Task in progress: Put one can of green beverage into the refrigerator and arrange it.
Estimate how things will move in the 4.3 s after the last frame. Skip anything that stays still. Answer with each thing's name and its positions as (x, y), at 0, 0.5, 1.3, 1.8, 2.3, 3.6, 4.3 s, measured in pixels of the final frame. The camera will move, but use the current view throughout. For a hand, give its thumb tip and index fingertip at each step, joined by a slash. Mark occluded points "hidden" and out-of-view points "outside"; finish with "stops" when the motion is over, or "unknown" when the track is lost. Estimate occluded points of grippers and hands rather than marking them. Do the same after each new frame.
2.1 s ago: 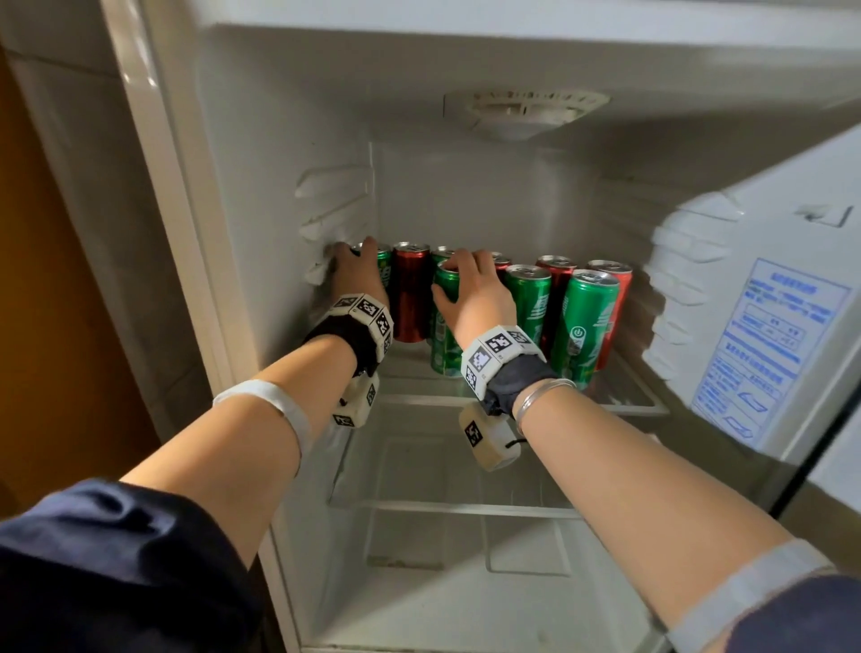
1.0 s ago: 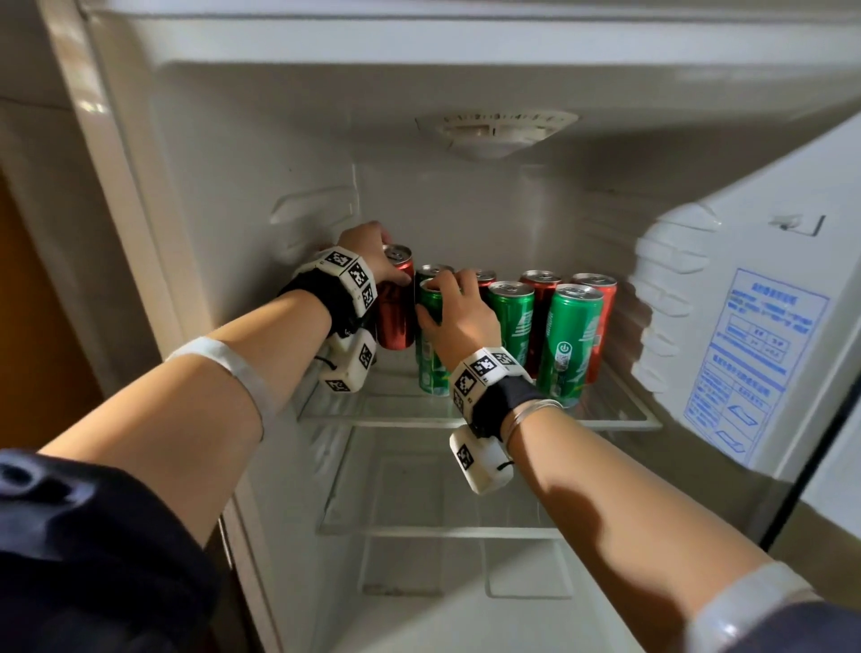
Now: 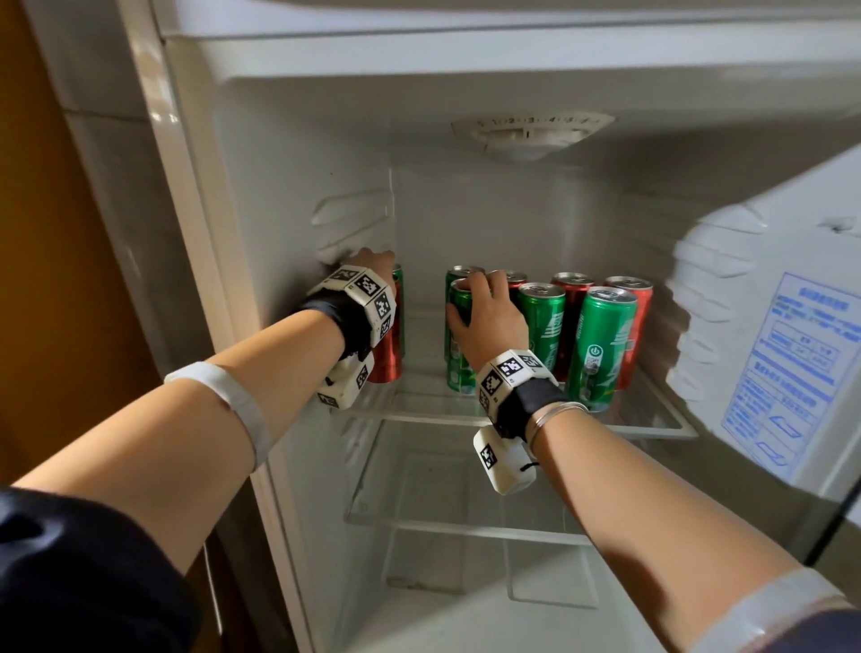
red soda can: (385, 339) (386, 336) (376, 319) (367, 305) stops
green soda can: (461, 341) (462, 338) (398, 344) (380, 357) (379, 356) hidden hidden
green soda can: (453, 289) (453, 289) (453, 289) (453, 289) (426, 305) (356, 280) (356, 280)
red soda can: (514, 287) (514, 287) (514, 287) (514, 287) (514, 287) (477, 330) (421, 325)
left hand: (384, 309)/(382, 267) (392, 291)/(398, 268) (380, 283)/(389, 271) (383, 300)/(384, 303) (385, 310)/(394, 283) (390, 290)/(393, 288) (382, 298)/(393, 282)
right hand: (450, 304)/(469, 283) (448, 314)/(461, 289) (385, 326)/(397, 285) (429, 291)/(432, 255) (440, 287)/(466, 266) (490, 318)/(500, 301) (416, 317)/(453, 278)

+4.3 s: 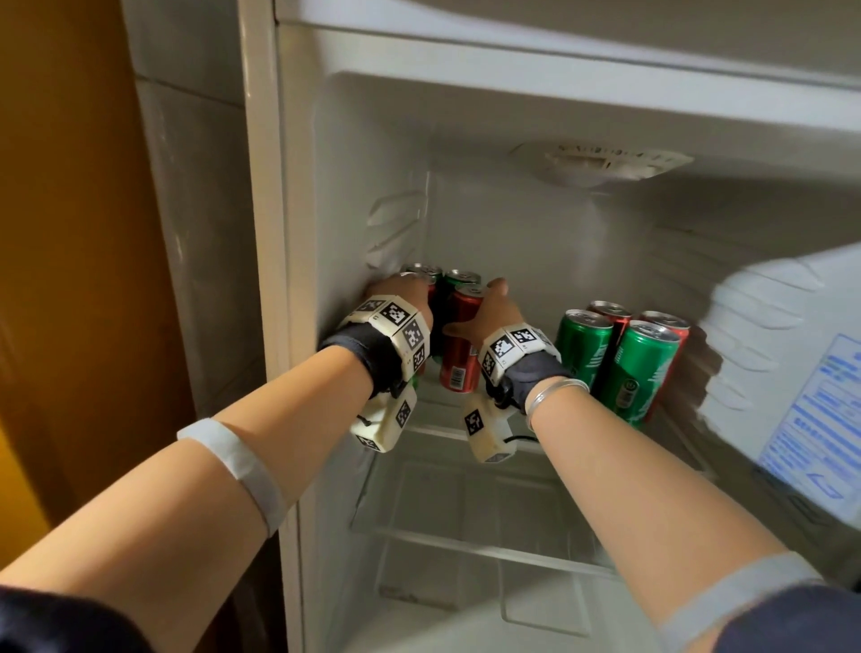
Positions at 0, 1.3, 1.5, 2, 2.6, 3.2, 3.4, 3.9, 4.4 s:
red soda can: (461, 339) (459, 288) stops
green soda can: hidden (528, 366) (479, 357) (446, 355) stops
green soda can: (636, 373) (636, 373) (636, 373) (636, 373) (592, 382) (494, 329) stops
red soda can: (608, 327) (608, 327) (608, 327) (608, 327) (608, 327) (608, 327) (608, 327) (579, 365) (528, 348)
left hand: (418, 306)/(428, 290) (435, 317)/(452, 293) (432, 315)/(450, 281) (469, 347)/(461, 294) (474, 335)/(457, 284) (472, 335)/(454, 282) (471, 337)/(452, 286) (473, 336)/(456, 283) (473, 337)/(458, 282)
right hand: (449, 328)/(489, 293) (514, 330)/(533, 304) (459, 324)/(479, 299) (453, 307)/(475, 269) (583, 340)/(622, 322) (491, 304)/(512, 286) (486, 298)/(501, 281) (588, 303)/(605, 300) (517, 299)/(537, 300)

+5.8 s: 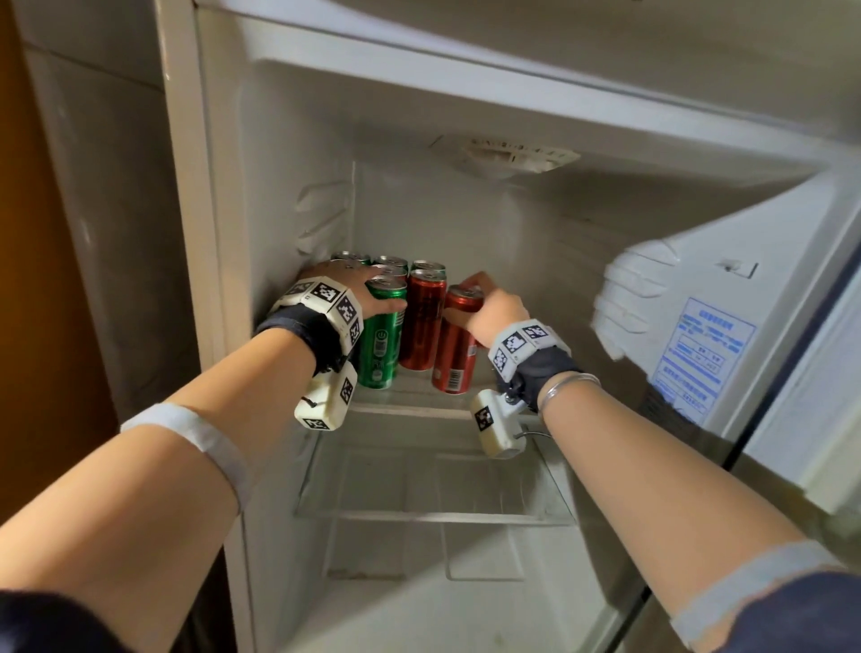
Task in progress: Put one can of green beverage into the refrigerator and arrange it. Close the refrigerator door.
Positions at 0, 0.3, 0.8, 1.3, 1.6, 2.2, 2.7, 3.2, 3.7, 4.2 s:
red soda can: (457, 341) (420, 338) (418, 337) (426, 340) (426, 340) (426, 340) (426, 340) (426, 340) (426, 340) hidden
refrigerator door: (807, 431) (807, 431) (807, 431) (807, 431) (807, 431) (807, 431) hidden hidden hidden outside
left hand: (408, 300)/(384, 265) (407, 280)/(379, 264) (407, 283)/(379, 266) (426, 339)/(407, 309) (471, 498)/(444, 452) outside outside outside outside unknown
right hand: (444, 309)/(461, 294) (408, 310)/(430, 283) (407, 318)/(430, 280) (492, 369)/(500, 357) (547, 504)/(544, 511) outside unknown

